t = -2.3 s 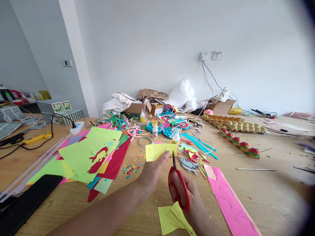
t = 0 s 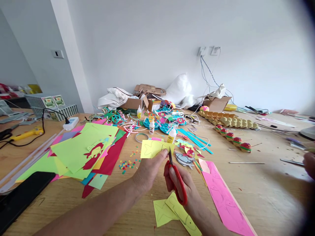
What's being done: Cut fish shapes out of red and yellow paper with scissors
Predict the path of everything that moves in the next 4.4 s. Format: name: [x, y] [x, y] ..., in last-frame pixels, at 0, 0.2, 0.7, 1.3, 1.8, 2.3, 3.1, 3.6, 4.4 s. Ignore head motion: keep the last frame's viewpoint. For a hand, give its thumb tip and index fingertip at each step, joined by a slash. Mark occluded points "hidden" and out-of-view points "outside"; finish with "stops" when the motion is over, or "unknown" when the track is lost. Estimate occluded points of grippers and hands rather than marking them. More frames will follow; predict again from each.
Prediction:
yellow paper piece with fish outline: [157, 149] [157, 150] [158, 150] [156, 147] [155, 145] stops
left hand: [168, 148]/[171, 154] [168, 148]/[173, 153] [167, 148]/[171, 148] [167, 148]/[169, 150] [166, 148]/[169, 150] [167, 148]/[168, 148] [166, 149]/[167, 146] [165, 147]/[166, 145] [165, 149]/[167, 147]

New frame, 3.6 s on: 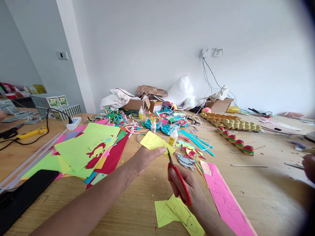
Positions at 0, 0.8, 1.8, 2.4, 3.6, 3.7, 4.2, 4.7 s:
red-handled scissors: [178, 176] [177, 176] [178, 176] [176, 177] [164, 164] [161, 163] [153, 154] [155, 147]
yellow paper piece with fish outline: [157, 144] [158, 145] [159, 146] [158, 147] [149, 139] [147, 138] [140, 133] [141, 126]
left hand: [167, 148]/[168, 146] [167, 150]/[169, 148] [169, 152]/[172, 149] [167, 153]/[168, 150] [156, 146]/[157, 142] [153, 145]/[155, 141] [145, 138]/[148, 135] [146, 128]/[150, 127]
right hand: [166, 168]/[171, 182] [167, 168]/[171, 184] [169, 168]/[170, 185] [167, 168]/[170, 185] [155, 156]/[159, 173] [151, 155]/[157, 172] [144, 147]/[148, 161] [147, 140]/[150, 155]

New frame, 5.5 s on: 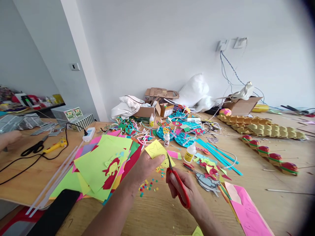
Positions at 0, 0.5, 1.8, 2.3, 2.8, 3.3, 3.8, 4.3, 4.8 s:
red-handled scissors: [176, 179] [176, 180] [174, 183] [174, 183] [174, 183] [174, 184] [173, 184] [172, 185] [172, 188]
yellow paper piece with fish outline: [159, 152] [158, 153] [157, 156] [158, 157] [157, 157] [157, 158] [156, 158] [155, 159] [154, 160]
left hand: [165, 155]/[166, 157] [164, 156]/[165, 155] [165, 160]/[167, 158] [167, 161]/[171, 160] [166, 162]/[170, 159] [165, 162]/[169, 158] [165, 162]/[168, 158] [163, 164]/[165, 159] [161, 169]/[163, 163]
right hand: [167, 171]/[170, 185] [167, 173]/[169, 188] [165, 175]/[169, 191] [166, 175]/[169, 190] [166, 175]/[169, 191] [165, 176]/[169, 192] [165, 177]/[169, 192] [163, 179]/[169, 193] [163, 180]/[168, 196]

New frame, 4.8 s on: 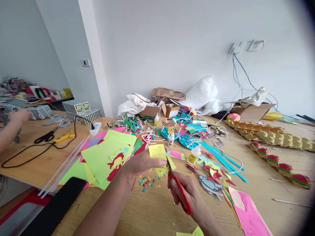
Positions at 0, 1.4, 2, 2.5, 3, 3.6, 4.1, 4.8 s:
red-handled scissors: [177, 184] [180, 186] [183, 186] [183, 182] [183, 184] stops
yellow paper piece with fish outline: [160, 157] [160, 159] [160, 159] [167, 155] stops
left hand: [167, 165]/[169, 160] [166, 168]/[169, 163] [166, 166]/[169, 164] [172, 153]/[176, 151] [170, 157]/[176, 155] [170, 158]/[175, 156] [169, 158]/[174, 155] [170, 157]/[175, 153]
right hand: [168, 176]/[173, 192] [168, 179]/[177, 194] [170, 180]/[181, 194] [173, 172]/[178, 189] [173, 175]/[178, 191] stops

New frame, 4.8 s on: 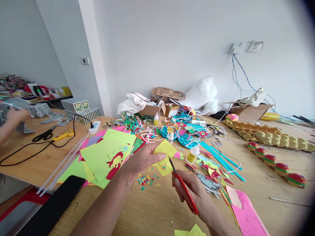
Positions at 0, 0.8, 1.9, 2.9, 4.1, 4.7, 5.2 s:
left hand: [169, 156]/[175, 152] [169, 157]/[175, 153] [166, 159]/[172, 158] [165, 156]/[168, 158] [168, 155]/[167, 161] [167, 154]/[168, 160] [167, 156]/[169, 155]

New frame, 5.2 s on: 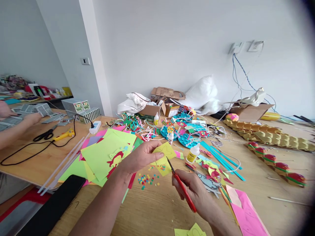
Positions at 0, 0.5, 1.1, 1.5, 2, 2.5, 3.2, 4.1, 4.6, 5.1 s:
red-handled scissors: [181, 184] [183, 182] [186, 188] [185, 187] [186, 184] [185, 183] [197, 183] [182, 184] [187, 189] [187, 191]
yellow paper piece with fish outline: [164, 158] [166, 155] [169, 159] [171, 159] [170, 157] [165, 153] [164, 151] [166, 150] [172, 156] [173, 156]
left hand: [167, 155]/[169, 154] [171, 155]/[175, 151] [172, 157]/[175, 156] [174, 157]/[179, 153] [165, 150]/[165, 153] [165, 145]/[164, 148] [163, 144]/[164, 144] [165, 143]/[165, 143] [171, 148]/[174, 147] [170, 148]/[174, 145]
right hand: [170, 177]/[179, 191] [175, 172]/[177, 189] [174, 173]/[176, 190] [175, 171]/[173, 188] [175, 170]/[173, 186] [175, 169]/[176, 189] [190, 174]/[184, 191] [172, 172]/[175, 188] stops

